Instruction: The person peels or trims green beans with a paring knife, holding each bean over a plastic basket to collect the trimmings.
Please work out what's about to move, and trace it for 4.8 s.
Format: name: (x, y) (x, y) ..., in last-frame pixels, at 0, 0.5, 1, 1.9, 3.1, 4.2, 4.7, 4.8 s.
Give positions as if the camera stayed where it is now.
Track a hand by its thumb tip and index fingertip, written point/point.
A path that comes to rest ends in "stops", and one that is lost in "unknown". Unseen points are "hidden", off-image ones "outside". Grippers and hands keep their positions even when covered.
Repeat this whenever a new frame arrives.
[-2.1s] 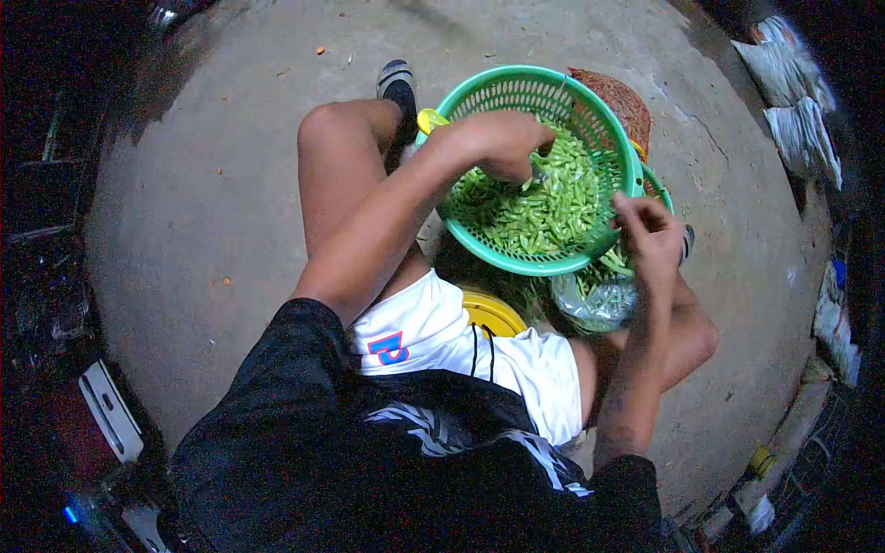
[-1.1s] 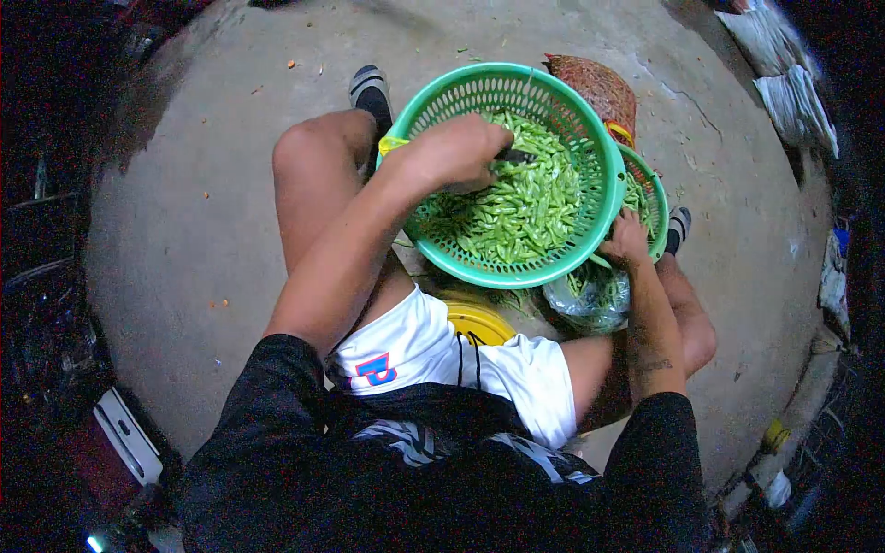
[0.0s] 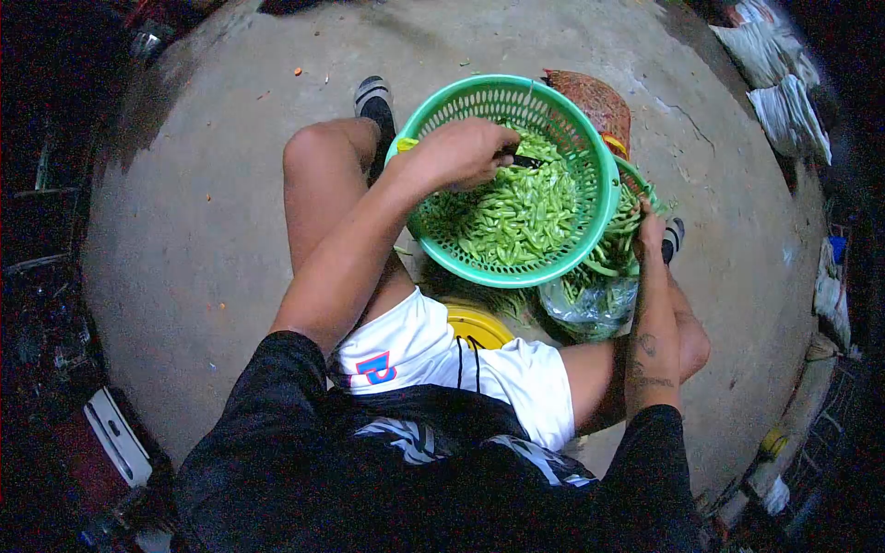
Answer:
paring knife with yellow handle: (517, 160) (518, 160) (564, 146) (550, 173) (542, 195) (548, 209) (551, 217) (549, 208)
bunch of green beans: (642, 214) (645, 217) (625, 233) (579, 264) (580, 271) (575, 275) stops
left hand: (510, 162)/(507, 148) (494, 165)/(514, 151) (559, 153)/(570, 133) (540, 182)/(552, 173) (533, 202)/(559, 180) (534, 216)/(558, 194) stops
right hand: (642, 196)/(637, 200) (654, 193)/(643, 194) (629, 188)/(607, 186) (579, 237)/(570, 243) (586, 241)/(571, 247) (579, 233)/(563, 239) stops

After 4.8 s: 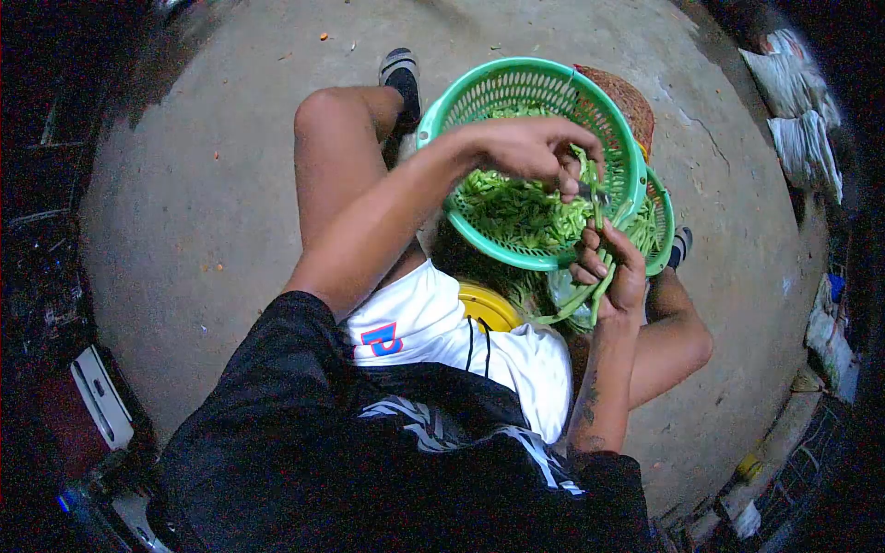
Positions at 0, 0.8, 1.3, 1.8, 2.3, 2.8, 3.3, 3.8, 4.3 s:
paring knife with yellow handle: (585, 191) (581, 176) (588, 206) (579, 160) (577, 169) (582, 161) (572, 160) (571, 170) (573, 159)
bunch of green beans: (600, 264) (600, 262) (598, 259) (599, 258) (597, 255) (592, 244) (603, 254) stops
left hand: (574, 195)/(596, 181) (566, 184)/(591, 169) (570, 203)/(598, 190) (562, 173)/(584, 155) (564, 172)/(588, 155) (565, 171)/(590, 161) (560, 166)/(580, 154) (556, 175)/(583, 165) (560, 166)/(583, 151)
right hand: (610, 222)/(592, 225) (609, 222)/(596, 219) (609, 220)/(589, 212) (609, 211)/(598, 209) (609, 206)/(586, 198) (603, 209)/(571, 204) (612, 224)/(592, 228) (609, 223)/(592, 225) (614, 229)/(596, 232)

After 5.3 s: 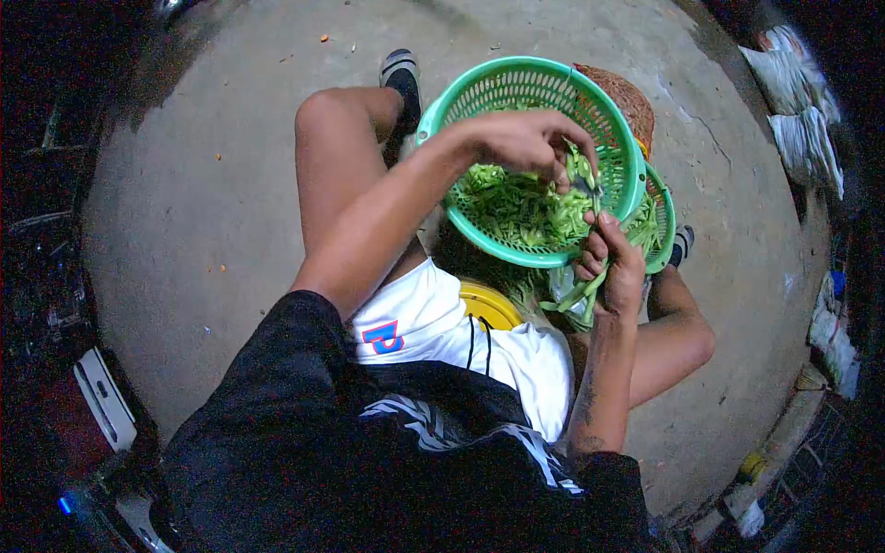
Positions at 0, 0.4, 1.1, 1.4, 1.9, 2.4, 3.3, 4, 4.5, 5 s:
paring knife with yellow handle: (579, 184) (586, 190) (588, 199) (587, 194) (586, 180) (575, 171) (579, 156) stops
bunch of green beans: (603, 255) (601, 255) (599, 258) (599, 256) (599, 255) (598, 255) (598, 252) (591, 232) (601, 241) (609, 250)
left hand: (564, 193)/(589, 175) (570, 196)/(593, 183) (569, 197)/(592, 184) (568, 194)/(591, 179) (569, 183)/(593, 171) (559, 177)/(581, 164) (564, 163)/(590, 145) (561, 167)/(588, 152) (566, 161)/(587, 143) (569, 164)/(590, 148)

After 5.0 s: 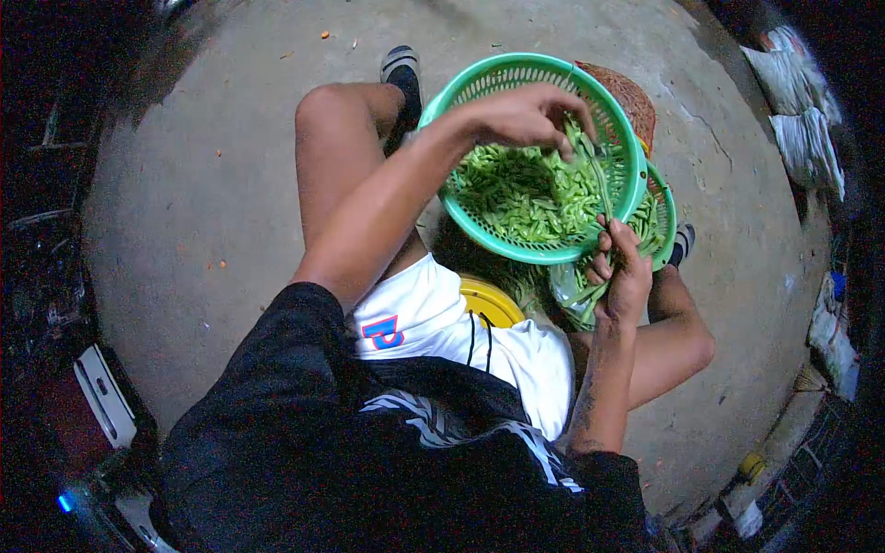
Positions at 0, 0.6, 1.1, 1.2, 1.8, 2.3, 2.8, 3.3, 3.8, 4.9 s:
paring knife with yellow handle: (582, 148) (588, 168) (581, 161) (577, 136) (597, 192) (588, 164) (587, 158) (592, 188) (587, 184) (565, 154)
bunch of green beans: (610, 246) (609, 243) (609, 243) (612, 244) (608, 249) (608, 245) (608, 246) (605, 249) (606, 247) (636, 257)
left hand: (569, 159)/(590, 143) (576, 178)/(602, 157) (567, 169)/(590, 153) (564, 145)/(584, 132) (588, 183)/(612, 160) (575, 171)/(599, 157) (571, 165)/(594, 148) (577, 189)/(600, 173) (576, 185)/(601, 172) (564, 157)/(582, 122)
right hand: (620, 222)/(604, 219) (617, 217)/(601, 212) (617, 216)/(601, 213) (620, 215)/(604, 211) (618, 209)/(602, 205) (618, 210)/(600, 204) (616, 210)/(599, 201) (614, 210)/(594, 205) (613, 212)/(603, 207) (647, 212)/(637, 199)

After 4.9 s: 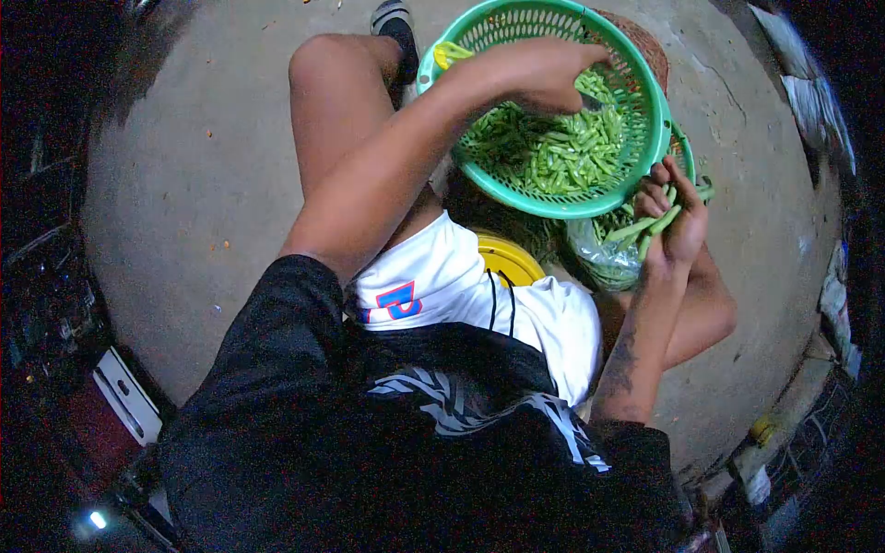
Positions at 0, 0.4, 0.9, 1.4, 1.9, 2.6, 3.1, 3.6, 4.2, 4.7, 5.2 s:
paring knife with yellow handle: (586, 101) (585, 102) (617, 100) (619, 68) (615, 112) (608, 123) (602, 95) (611, 126) (614, 129) (605, 99) (615, 156)
bunch of green beans: (665, 214) (553, 285) (627, 243) (632, 181) (628, 189) (631, 197) (631, 199) (629, 200) (626, 201) (629, 199) (624, 215)
left hand: (585, 104)/(602, 67) (575, 102)/(594, 71) (609, 106)/(633, 87) (607, 74)/(622, 67) (599, 112)/(610, 105) (598, 124)/(616, 118) (593, 103)/(607, 96) (603, 129)/(621, 118) (603, 136)/(621, 124) (597, 107)/(611, 97) (602, 143)/(625, 131)
right hand: (677, 167)/(665, 152) (544, 264)/(538, 260) (645, 226)/(614, 210) (658, 160)/(617, 152) (639, 176)/(622, 182) (642, 178)/(626, 187) (641, 179)/(626, 185) (642, 176)/(623, 181) (637, 170)/(618, 167) stops

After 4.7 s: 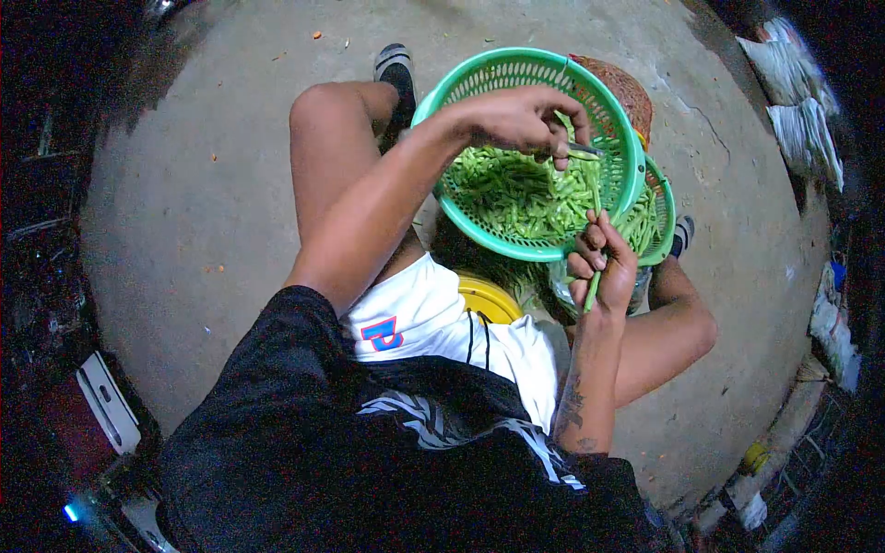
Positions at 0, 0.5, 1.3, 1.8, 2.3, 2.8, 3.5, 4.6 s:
paring knife with yellow handle: (577, 149) (584, 201) (574, 165) (566, 146) (558, 132) (573, 154) (572, 149) (578, 182)
bunch of green beans: (597, 241) (593, 256) (587, 254) (593, 213) (590, 198) (591, 202) (591, 200) (590, 212)
left hand: (569, 157)/(583, 147) (572, 190)/(595, 178) (559, 172)/(584, 159) (556, 155)/(577, 146) (557, 146)/(574, 130) (564, 161)/(585, 148) (564, 161)/(582, 144) (566, 187)/(588, 172)
right hand: (607, 215)/(591, 212) (606, 214)/(590, 207) (601, 219)/(570, 198) (605, 217)/(580, 209) (596, 225)/(589, 216) stops

